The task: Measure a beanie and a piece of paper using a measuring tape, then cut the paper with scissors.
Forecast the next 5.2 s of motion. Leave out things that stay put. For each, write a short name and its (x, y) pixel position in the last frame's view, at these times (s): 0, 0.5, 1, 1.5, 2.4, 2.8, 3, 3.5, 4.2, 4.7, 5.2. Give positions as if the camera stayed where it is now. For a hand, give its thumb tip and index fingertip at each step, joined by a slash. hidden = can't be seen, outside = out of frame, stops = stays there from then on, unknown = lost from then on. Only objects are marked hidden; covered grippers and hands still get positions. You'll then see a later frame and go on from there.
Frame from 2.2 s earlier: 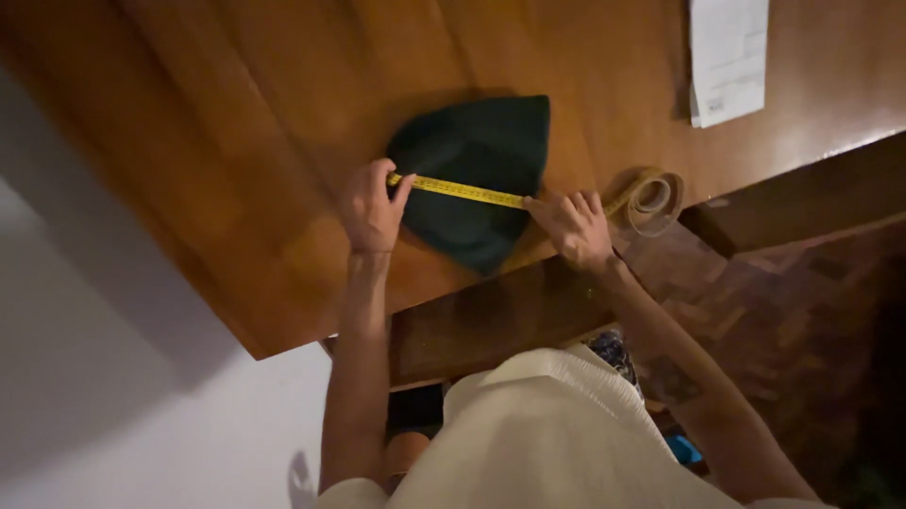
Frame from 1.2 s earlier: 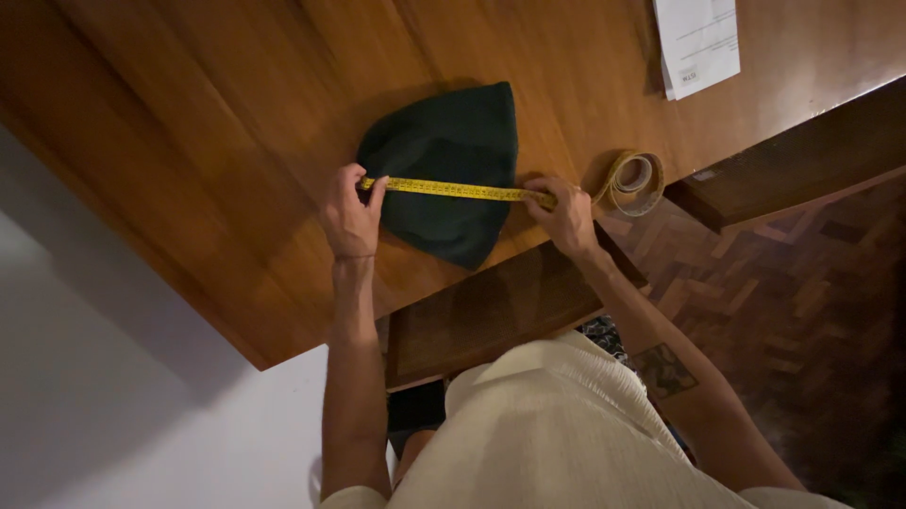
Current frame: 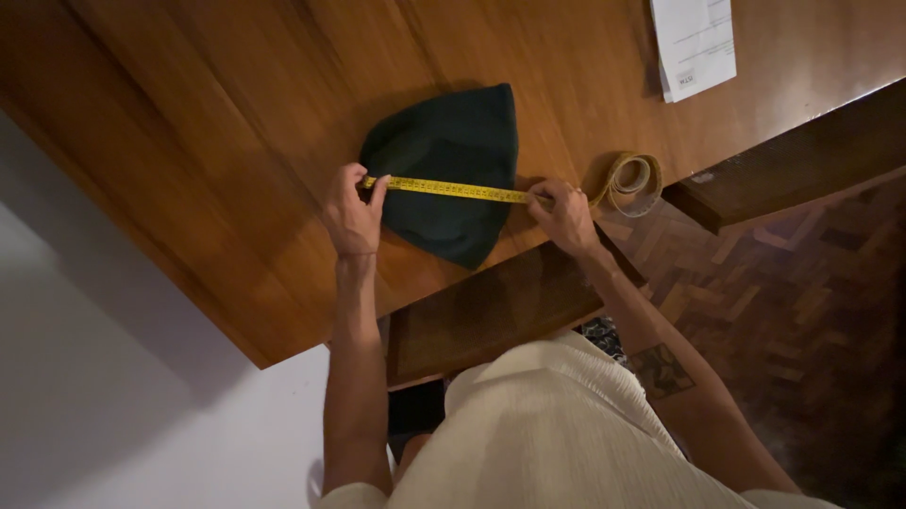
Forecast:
yellow measuring tape: (504, 195) (505, 196) (506, 197) (507, 197) (505, 198) (505, 198) (504, 196) (504, 193) (542, 182) (712, 63) (720, 68)
folded white paper: (694, 45) (694, 45) (694, 45) (694, 45) (694, 45) (694, 45) (694, 45) (694, 45) (694, 45) (694, 45) outside
left hand: (386, 175)/(363, 170) (387, 175)/(363, 170) (387, 175)/(363, 170) (388, 176)/(364, 172) (387, 177)/(362, 172) (388, 176)/(362, 172) (386, 177)/(362, 173) (386, 175)/(358, 166) (406, 144)/(396, 141) outside unknown
right hand: (531, 200)/(533, 193) (533, 201)/(534, 193) (538, 203)/(537, 194) (538, 201)/(539, 193) (536, 199)/(538, 193) (533, 200)/(536, 193) (536, 195)/(538, 188) (540, 194)/(538, 194) (597, 190)/(592, 191) (715, 108)/(729, 94) (730, 97)/(744, 89)

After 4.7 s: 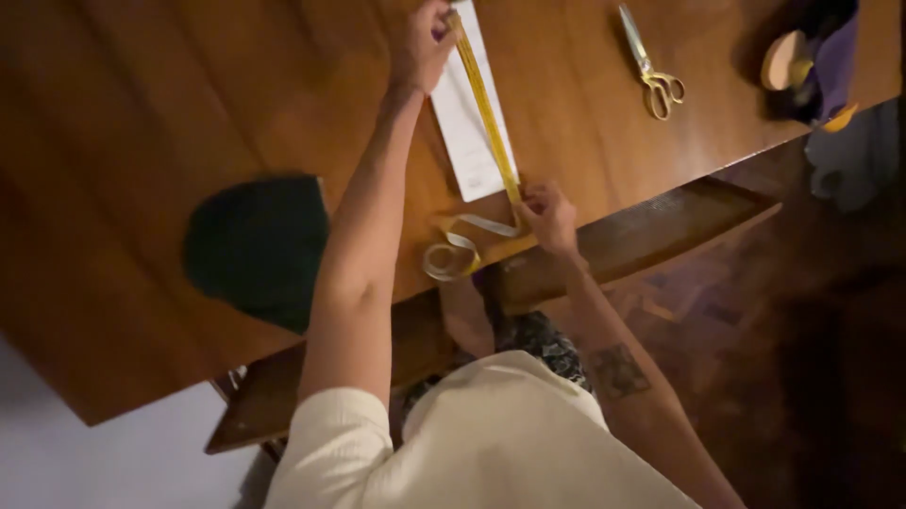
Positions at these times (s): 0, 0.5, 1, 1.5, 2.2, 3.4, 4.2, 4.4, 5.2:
yellow measuring tape: (503, 167) (504, 174) (507, 166) (488, 174) (481, 174) stops
right hand: (515, 202)/(528, 192) (514, 197)/(527, 190) (517, 195)/(530, 190) (498, 218)/(506, 197) (485, 218)/(492, 196) (484, 219)/(488, 188) stops

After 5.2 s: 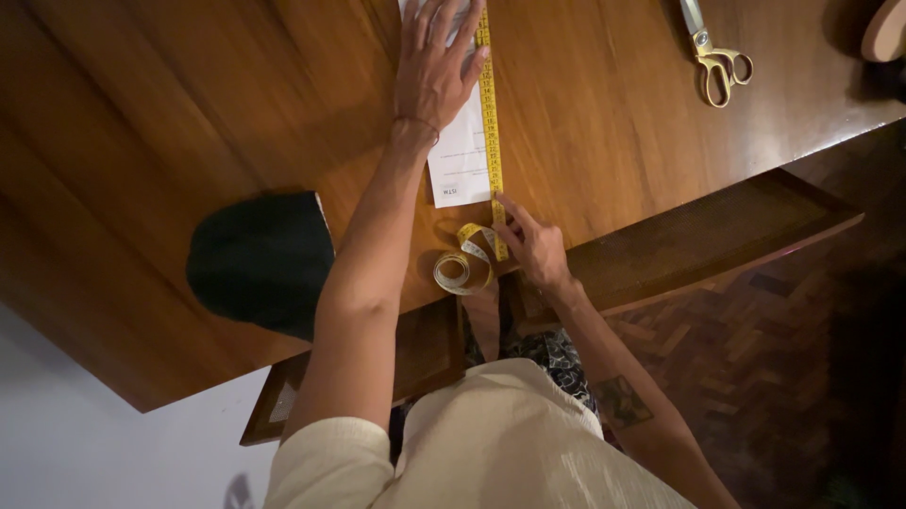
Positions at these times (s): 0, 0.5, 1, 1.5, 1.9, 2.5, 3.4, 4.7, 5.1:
dark green beanie: (265, 262) (265, 262) (265, 262) (265, 262) (265, 262) (265, 262) (265, 262) (277, 285) (288, 323)
yellow measuring tape: (495, 173) (495, 171) (495, 170) (495, 169) (495, 168) (502, 169) (524, 203) stops
left hand: (489, 48)/outside (489, 47)/outside (489, 46)/outside (489, 51)/outside (488, 50)/outside (491, 54)/outside outside (256, 299)/(219, 280) (282, 332)/(244, 316)
right hand: (497, 229)/(502, 193) (498, 227)/(503, 192) (497, 226)/(501, 192) (497, 227)/(502, 192) (496, 227)/(502, 193) (495, 228)/(498, 197) (528, 197)/(547, 157) (278, 261)/(272, 245) (333, 288)/(336, 280)

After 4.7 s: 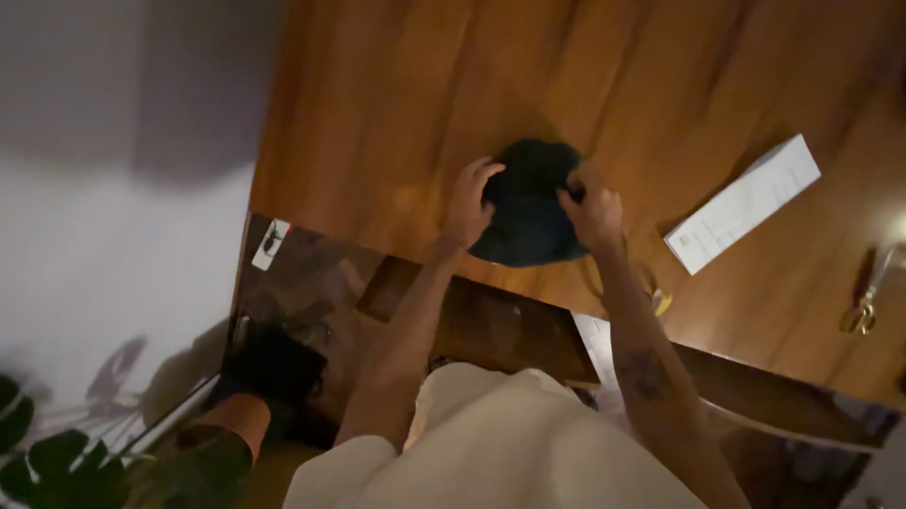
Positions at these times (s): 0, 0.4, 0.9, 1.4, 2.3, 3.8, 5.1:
dark green beanie: (531, 205) (530, 237) (535, 237) (534, 236) (538, 235) (549, 231) (549, 231)
yellow measuring tape: (657, 297) (657, 297) (657, 297) (657, 297) (657, 297) (537, 319) (537, 321)
left hand: (493, 200)/(498, 164) (540, 241)/(550, 208) (540, 271)/(566, 227) (519, 282)/(530, 259) (524, 257)/(544, 219) (571, 205)/(576, 195) (569, 205)/(575, 199)
right hand: (556, 190)/(570, 178) (569, 241)/(586, 238) (572, 245)/(593, 230) (578, 235)/(605, 227) (557, 264)/(584, 230) (543, 229)/(528, 216) (540, 228)/(525, 220)

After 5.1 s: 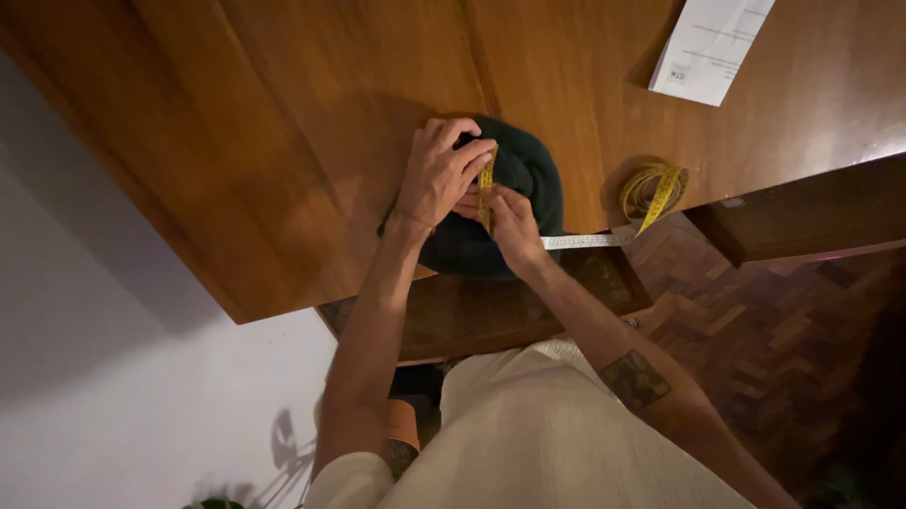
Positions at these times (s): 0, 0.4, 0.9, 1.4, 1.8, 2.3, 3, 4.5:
yellow measuring tape: (572, 242) (572, 242) (568, 246) (564, 247) (568, 246) (501, 224) (518, 203) (524, 205)
left hand: (490, 156)/(493, 144) (490, 156)/(493, 145) (489, 158)/(490, 145) (486, 157)/(485, 142) (434, 205)/(425, 189) (445, 222)/(430, 217) (441, 196)/(428, 192) (439, 194)/(428, 188)
right hand: (487, 188)/(465, 189) (487, 197)/(468, 194) (486, 213)/(482, 215) (481, 206)/(475, 207) (487, 238)/(486, 232) (506, 226)/(514, 214) (525, 204)/(539, 195) (544, 202)/(550, 191)

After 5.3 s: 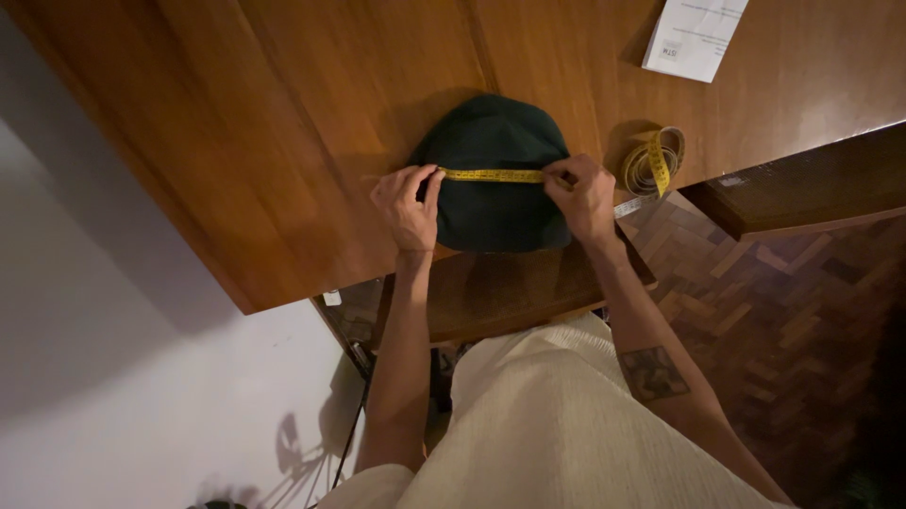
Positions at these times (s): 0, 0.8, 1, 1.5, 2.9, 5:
yellow measuring tape: (524, 177) (535, 178) (573, 171) (750, 90) outside (736, 18)
left hand: (442, 172)/(431, 167) (447, 172)/(439, 170) (486, 149)/(480, 145) outside outside outside
right hand: (547, 176)/(549, 166) (554, 180)/(558, 171) (595, 180)/(600, 174) (729, 124)/(736, 111) outside unknown

